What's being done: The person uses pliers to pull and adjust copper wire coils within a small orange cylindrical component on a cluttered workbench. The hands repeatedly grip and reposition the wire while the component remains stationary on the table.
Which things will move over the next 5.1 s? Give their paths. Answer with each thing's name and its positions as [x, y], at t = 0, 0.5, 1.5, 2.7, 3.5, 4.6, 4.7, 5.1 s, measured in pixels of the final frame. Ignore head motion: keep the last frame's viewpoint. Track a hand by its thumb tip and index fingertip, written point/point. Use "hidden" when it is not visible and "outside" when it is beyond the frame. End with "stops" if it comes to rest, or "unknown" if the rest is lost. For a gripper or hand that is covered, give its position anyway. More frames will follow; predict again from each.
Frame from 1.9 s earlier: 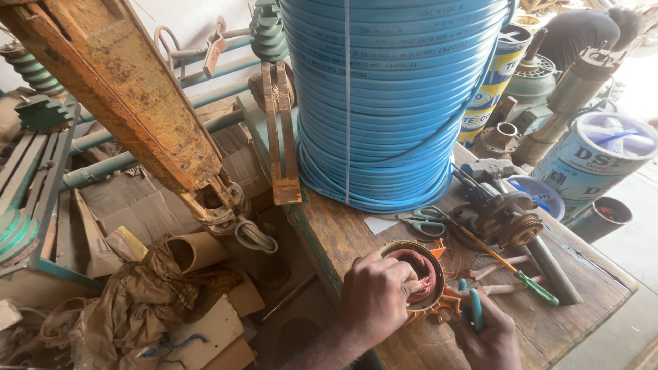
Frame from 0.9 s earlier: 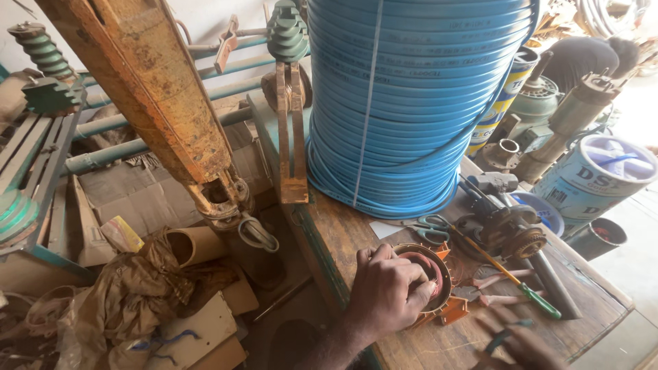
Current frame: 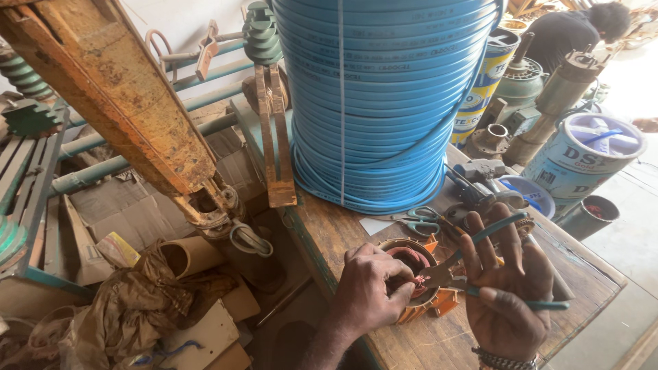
teal-handled cutting pliers: [465, 269] [446, 279] [471, 283] [471, 272] [516, 282] [502, 261] [509, 278] [478, 300]
left hand: [412, 289]/[411, 284] [409, 285]/[403, 268] [403, 288]/[406, 272] [406, 274]/[382, 221] [402, 293]/[392, 240] [408, 308]/[389, 298] [409, 305]/[398, 297] [407, 278]/[398, 282]
right hand: [486, 293]/[533, 250] [455, 313]/[491, 315] [572, 278]/[537, 283] [487, 287]/[531, 230] [498, 264]/[504, 247] [479, 249]/[483, 237] [507, 266]/[508, 251] [499, 316]/[541, 269]

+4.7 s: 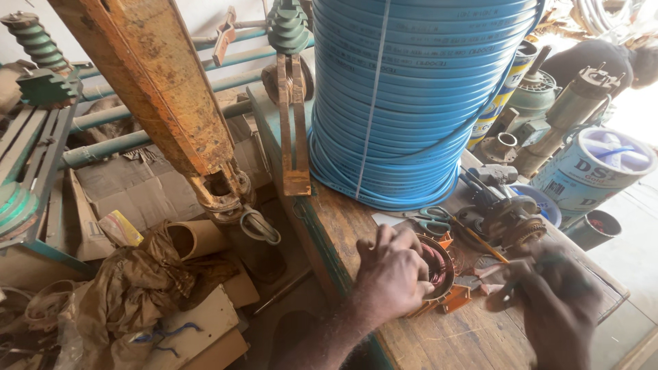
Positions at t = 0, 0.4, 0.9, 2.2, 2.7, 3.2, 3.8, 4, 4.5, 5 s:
teal-handled cutting pliers: [524, 280] [497, 297] [491, 285] [474, 282] [493, 277] [445, 265] [498, 306] [503, 314] [536, 291] [486, 278]
left hand: [424, 298]/[413, 290] [426, 272]/[417, 275] [428, 289]/[413, 289] [417, 276]/[413, 276] [416, 262]/[410, 262] [415, 262]/[419, 253] [433, 276]/[422, 279] [433, 271]/[423, 274] [431, 270]/[433, 270] [426, 270]/[423, 251]
right hand: [523, 268]/[525, 254] [517, 314]/[565, 270] [499, 305]/[572, 289] [558, 283]/[534, 270] [458, 272]/[481, 248] [438, 265]/[453, 257] [511, 278]/[530, 286] [505, 302]/[510, 296] [542, 309]/[614, 264] [487, 301]/[538, 265]

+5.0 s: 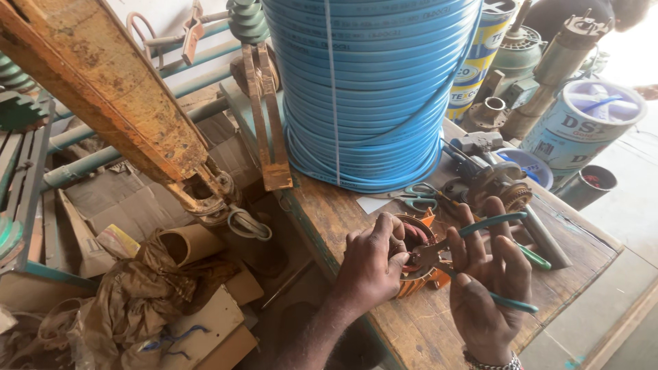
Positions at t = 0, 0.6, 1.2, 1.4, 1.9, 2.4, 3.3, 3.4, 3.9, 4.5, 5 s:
teal-handled cutting pliers: [458, 257] [492, 264] [432, 242] [433, 247] [494, 287] [504, 306] [465, 259] [454, 255] [454, 255] [456, 252] [508, 291]
left hand: [406, 253]/[399, 235] [401, 254]/[400, 234] [390, 256]/[399, 249] [395, 254]/[408, 249] [403, 270]/[399, 272] [421, 256]/[407, 258] [415, 257]/[403, 250] [414, 258]/[401, 252] [403, 265]/[400, 261] [405, 259]/[401, 259] [411, 257]/[407, 256]
right hand: [462, 279]/[505, 238] [591, 271]/[569, 240] [411, 261]/[427, 229] [421, 250]/[424, 230] [491, 269]/[513, 259] [508, 297]/[511, 298] [469, 282]/[496, 267] [464, 283]/[488, 268] [483, 271]/[515, 219] [558, 260]/[505, 246] [519, 277]/[527, 284]

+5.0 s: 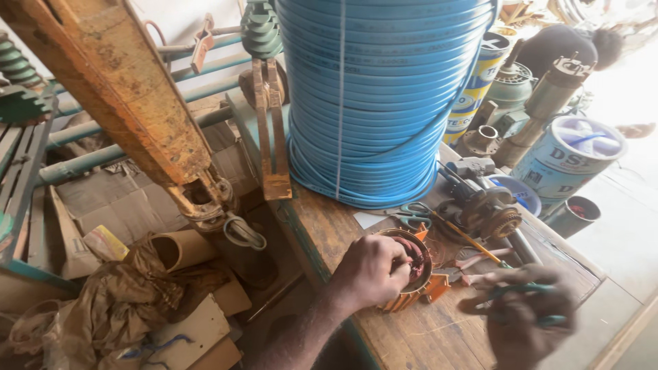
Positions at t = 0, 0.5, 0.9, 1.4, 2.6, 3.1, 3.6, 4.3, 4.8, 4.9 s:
teal-handled cutting pliers: [504, 303] [497, 311] [480, 267] [487, 273] [499, 283] [484, 330] [494, 282] [466, 271] [454, 257] [436, 249]
orange motor stator with copper coils: [400, 268] [413, 268] [419, 267] [415, 267] [409, 267] [399, 266] [407, 263] [407, 263] [405, 268] [404, 268]
left hand: [411, 267]/[407, 266] [413, 267]/[405, 267] [412, 267]/[414, 267] [414, 269]/[410, 267] [413, 275]/[404, 265] [415, 266]/[419, 242] [413, 263]/[412, 228] [410, 263]/[399, 229] [400, 262]/[390, 228] [395, 256]/[383, 227]
right hand: [514, 289]/[521, 297] [525, 307]/[515, 302] [503, 285]/[519, 227] [585, 281]/[554, 268] [544, 292]/[571, 294] [498, 329]/[513, 336] [512, 314]/[569, 266] [545, 282]/[549, 263] [420, 266]/[441, 223] [409, 271]/[421, 223]

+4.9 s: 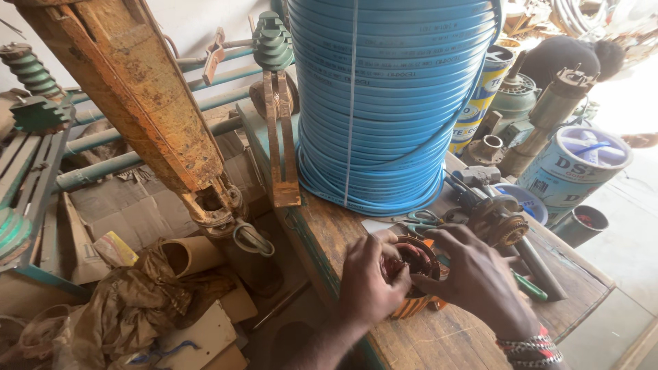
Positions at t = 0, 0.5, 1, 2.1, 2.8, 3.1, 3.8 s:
teal-handled cutting pliers: [442, 257] [427, 246] [440, 248] [444, 252] [445, 250] [444, 251] [498, 294]
left hand: [402, 264]/[391, 235] [391, 257]/[394, 255] [410, 288]/[395, 266] [414, 278]/[403, 283] [407, 285]/[407, 281] [407, 284]/[402, 280] [415, 279]/[409, 272]
right hand: [415, 279]/[427, 231] [417, 256]/[415, 229] [422, 269]/[419, 232] [425, 260]/[427, 237] [427, 261]/[429, 235] [426, 260]/[429, 235] [499, 277]/[510, 284]

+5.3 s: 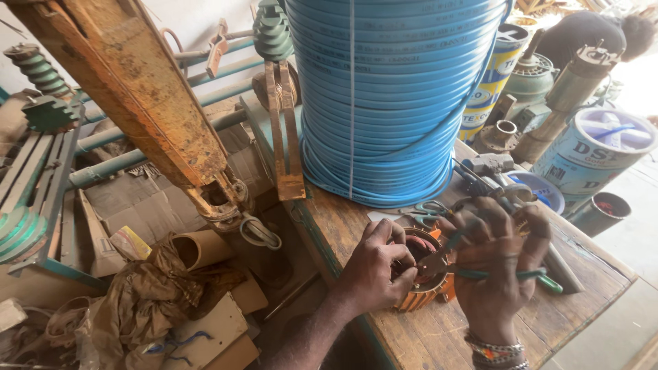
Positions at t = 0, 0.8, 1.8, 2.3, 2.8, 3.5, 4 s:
teal-handled cutting pliers: [458, 260] [444, 251] [430, 261] [459, 263] [501, 303] [475, 272] [461, 274]
orange motor stator with copper coils: [416, 268] [414, 271] [399, 280] [412, 280] [419, 276] [425, 270] [418, 272]
left hand: [412, 271]/[408, 269] [400, 265]/[394, 268] [397, 279]/[400, 274] [413, 282]/[402, 278] [423, 275]/[418, 262] [416, 274]/[410, 271] [411, 276]/[406, 273]
right hand: [514, 247]/[525, 222] [419, 267]/[434, 228] [420, 275]/[423, 248] [445, 269]/[445, 256] [508, 296]/[514, 285] [488, 275]/[522, 231] [471, 283]/[506, 242]

